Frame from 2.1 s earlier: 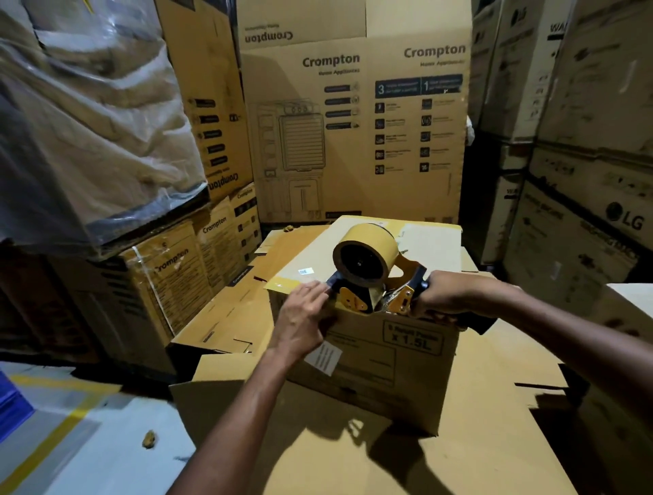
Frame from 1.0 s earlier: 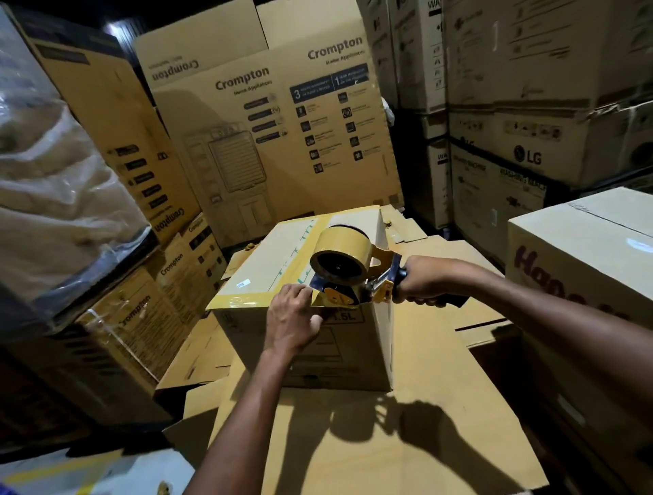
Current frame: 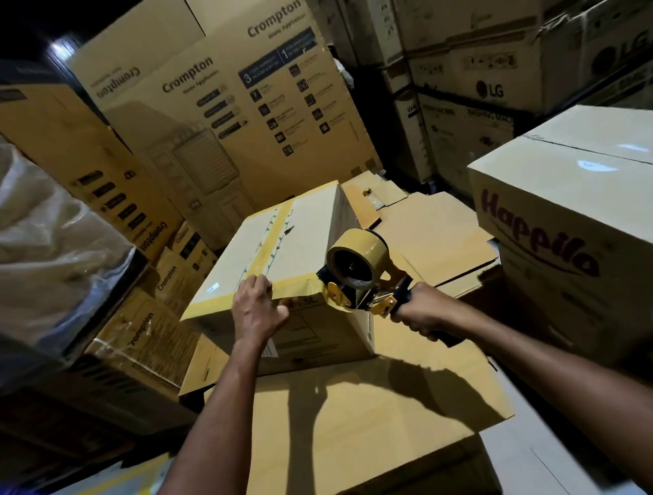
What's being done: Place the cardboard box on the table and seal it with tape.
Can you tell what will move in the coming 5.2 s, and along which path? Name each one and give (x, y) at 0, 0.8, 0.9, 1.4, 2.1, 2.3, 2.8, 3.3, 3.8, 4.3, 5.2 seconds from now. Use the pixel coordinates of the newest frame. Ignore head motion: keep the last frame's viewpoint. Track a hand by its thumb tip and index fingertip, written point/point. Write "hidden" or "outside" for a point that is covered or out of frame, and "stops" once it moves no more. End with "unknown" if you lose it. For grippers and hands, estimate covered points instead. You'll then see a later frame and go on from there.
yellow and blue tape dispenser: (367, 281) (415, 317) (419, 323) (413, 329) stops
small cardboard box with green print: (288, 281) (290, 278) (290, 279) (288, 279) (284, 279) (283, 280) (282, 281) (282, 282) (280, 282) (274, 286) (263, 287)
left hand: (287, 303)/(269, 289) (282, 307)/(267, 286) (281, 305)/(268, 286) (287, 306)/(268, 289) (290, 304)/(269, 286) (291, 304)/(269, 286) (290, 306)/(269, 286) (295, 306)/(271, 286) (298, 306)/(270, 286) (272, 283)/(273, 285) (299, 279)/(290, 286)
right hand: (394, 317)/(400, 318) (404, 353)/(414, 351) (398, 353)/(409, 352) (365, 329)/(386, 372) (325, 282)/(318, 298) (330, 280)/(329, 291) (342, 273)/(338, 297) (334, 278)/(337, 299) (338, 267)/(345, 289) (337, 277)/(344, 285) (327, 304)/(327, 297)

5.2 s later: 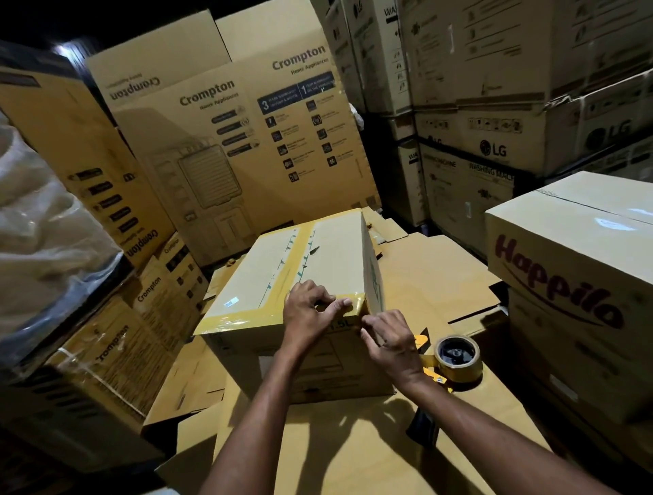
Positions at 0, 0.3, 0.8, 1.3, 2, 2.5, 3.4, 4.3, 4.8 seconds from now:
small cardboard box with green print: (301, 303) (299, 303) (297, 307) (290, 307) (285, 309) (283, 312) (277, 314) (287, 310) (287, 310)
left hand: (347, 298)/(331, 306) (355, 302)/(330, 304) (358, 322)/(330, 304) (293, 301)/(289, 307) (299, 327)/(287, 304) (255, 322)/(237, 308) (236, 326)/(193, 327) (198, 336)/(198, 333) (210, 342)/(206, 334)
right hand: (365, 330)/(366, 321) (376, 310)/(382, 327) (365, 320)/(374, 313) (327, 300)/(330, 285) (309, 316)/(316, 283) (303, 333)/(288, 306) (258, 332)/(268, 328) (259, 336)/(238, 317) (257, 334)/(239, 316)

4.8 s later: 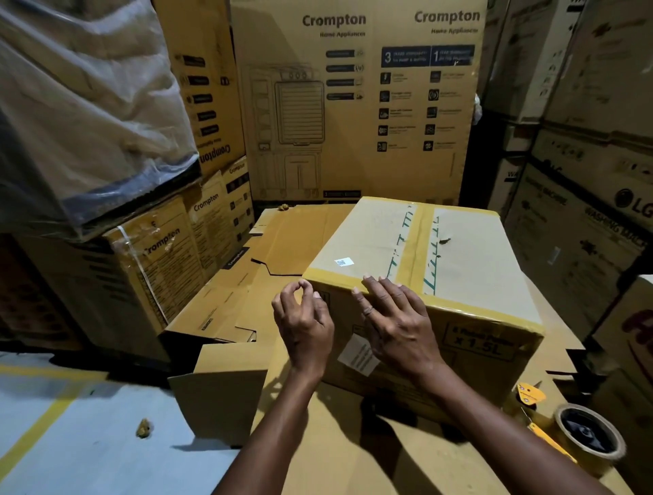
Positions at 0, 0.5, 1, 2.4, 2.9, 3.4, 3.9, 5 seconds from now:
small cardboard box with green print: (418, 301) (420, 303) (407, 305) (359, 287) (270, 224) (254, 217) (274, 236) (285, 248)
left hand: (312, 297)/(308, 286) (334, 275)/(321, 263) (326, 277)/(317, 269) (299, 268)/(269, 271) (125, 225)/(111, 221) (142, 217)/(128, 216) (213, 225)/(203, 224) (258, 317)/(262, 311)
right hand: (370, 313)/(360, 285) (378, 315)/(373, 276) (477, 290)/(485, 280) (467, 301)/(474, 300) (284, 241)/(304, 238) (249, 220)/(271, 215) (279, 224)/(289, 220) (306, 338)/(321, 332)

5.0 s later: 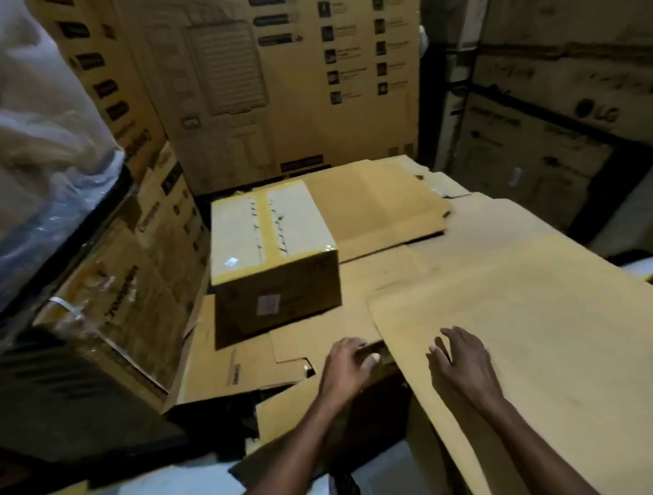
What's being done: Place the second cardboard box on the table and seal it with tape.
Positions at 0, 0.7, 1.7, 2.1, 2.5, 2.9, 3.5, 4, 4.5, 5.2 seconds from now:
left hand: (377, 355)/(367, 343) outside/(553, 470) outside outside outside outside outside outside outside outside
right hand: (435, 354)/(444, 339) outside/(635, 475) outside outside outside outside outside outside outside outside

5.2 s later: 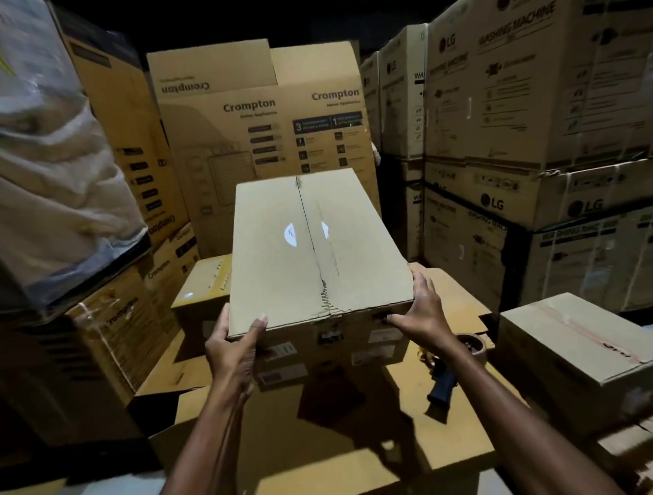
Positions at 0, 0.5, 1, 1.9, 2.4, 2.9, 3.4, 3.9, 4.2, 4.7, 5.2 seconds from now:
yellow and blue tape dispenser: (450, 364) (450, 364) (455, 355) (442, 332) (410, 261) (407, 220) (412, 232) (357, 206) (329, 217) (331, 232) (323, 239)
Happilo cardboard box: (316, 276) (303, 328) (314, 324) (328, 316) (324, 322) (365, 319) (384, 317) (355, 308) (346, 299) (337, 290) (337, 290)
left hand: (265, 317)/(229, 301) (262, 341)/(242, 333) (316, 316)/(314, 318) (326, 308)/(325, 309) (283, 305)/(246, 303) (325, 303)/(291, 310) (356, 306)/(334, 325) (340, 287)/(323, 286) (299, 269)/(303, 273) (294, 242)/(302, 260) (291, 253)/(294, 254)
right hand: (382, 319)/(408, 272) (369, 340)/(393, 298) (422, 350)/(436, 335) (425, 330)/(431, 332) (389, 281)/(392, 284) (404, 251)/(406, 252) (420, 259)/(427, 263) (348, 232)/(355, 232) (317, 240)/(322, 238) (318, 251)/(323, 249) (314, 256)/(319, 255)

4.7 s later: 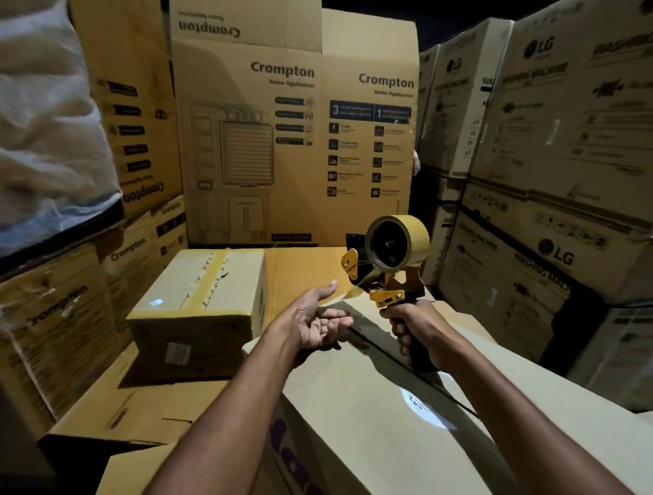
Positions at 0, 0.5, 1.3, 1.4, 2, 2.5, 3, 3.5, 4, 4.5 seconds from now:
yellow and blue tape dispenser: (390, 272) (375, 279) (363, 294) (364, 295) (360, 299) (359, 301) (382, 315) (399, 331) (404, 334) (490, 382)
Happilo cardboard box: (423, 413) (423, 413) (423, 413) (423, 413) (423, 413) (423, 413) (423, 413) (423, 413) (434, 452) (452, 465)
left hand: (340, 287)/(347, 319) (329, 300)/(333, 304) (318, 294)/(316, 305) (318, 297)/(316, 305) (317, 303)/(308, 308) (311, 322)/(324, 322) (318, 313)/(326, 309) (343, 322)/(348, 307) (345, 346)/(352, 319) (362, 344)/(361, 323)
right hand: (383, 316)/(398, 319) (377, 325)/(390, 331) (376, 338)/(388, 344) (375, 339)/(387, 343) (374, 344)/(381, 348) (373, 343)/(376, 353) (406, 367)/(419, 367) (426, 388)/(442, 389) (430, 391)/(447, 390) (530, 460)/(559, 464)

